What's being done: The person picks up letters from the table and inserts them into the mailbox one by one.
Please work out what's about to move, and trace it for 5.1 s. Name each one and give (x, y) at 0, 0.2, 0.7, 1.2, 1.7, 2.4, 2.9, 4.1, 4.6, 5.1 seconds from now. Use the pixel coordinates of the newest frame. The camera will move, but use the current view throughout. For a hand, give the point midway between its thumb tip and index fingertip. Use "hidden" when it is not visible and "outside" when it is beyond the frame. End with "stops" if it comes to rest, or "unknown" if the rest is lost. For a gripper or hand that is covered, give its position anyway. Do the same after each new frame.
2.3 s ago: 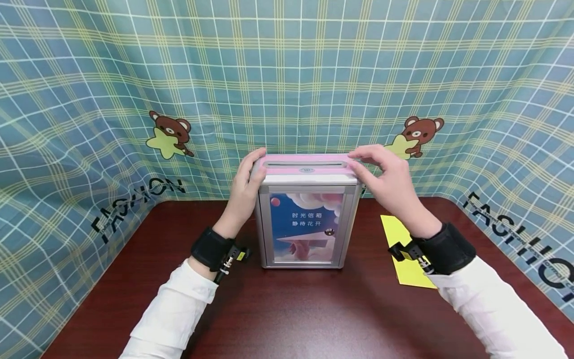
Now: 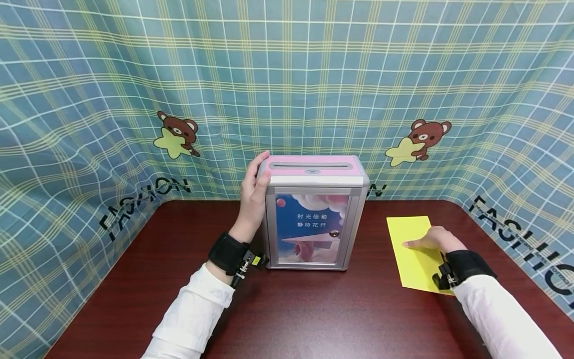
yellow envelope: (418, 252) (418, 250) (416, 249) (418, 235) (411, 208) (427, 147) (424, 96) (325, 90) (321, 95) (315, 134)
right hand: (423, 241) (425, 239) (432, 233) (434, 218) (430, 198) (445, 133) (444, 84) (343, 77) (338, 85) (331, 119)

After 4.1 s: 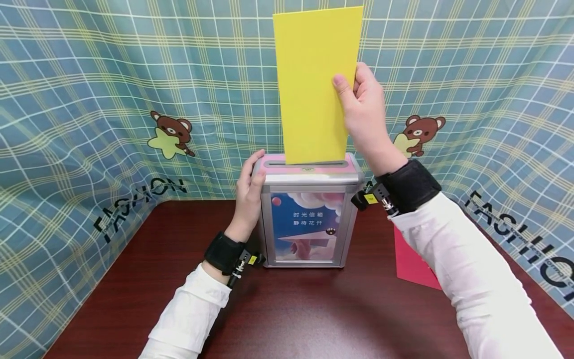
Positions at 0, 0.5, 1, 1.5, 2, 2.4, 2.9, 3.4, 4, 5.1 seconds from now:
yellow envelope: (317, 87) (312, 92) (309, 131) (310, 143) (309, 146) (306, 153) hidden hidden hidden hidden
red envelope: (413, 260) (413, 260) (413, 260) (413, 260) (413, 260) (413, 260) (413, 260) (413, 260) (413, 260) (412, 248)
left hand: (263, 161) (263, 162) (265, 159) (272, 100) (292, 113) (290, 141) (280, 156) (267, 160) stops
right hand: (336, 73) (331, 82) (325, 116) (328, 131) (329, 127) (326, 140) (336, 157) (381, 163) (426, 224) (422, 244)

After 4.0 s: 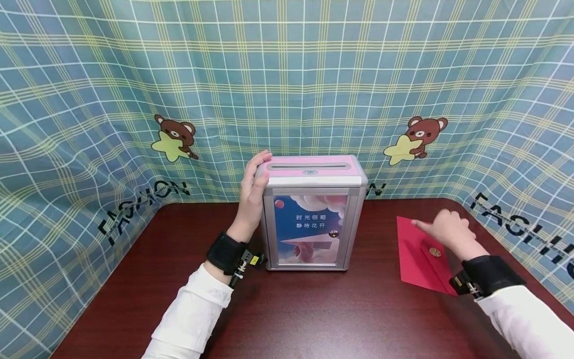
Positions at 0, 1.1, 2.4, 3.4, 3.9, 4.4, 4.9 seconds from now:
red envelope: (424, 254) (417, 248) (396, 222) (427, 127) (402, 79) (338, 85) (314, 93)
right hand: (428, 224) (425, 244) (414, 209) (445, 116) (414, 73) (348, 77) (322, 85)

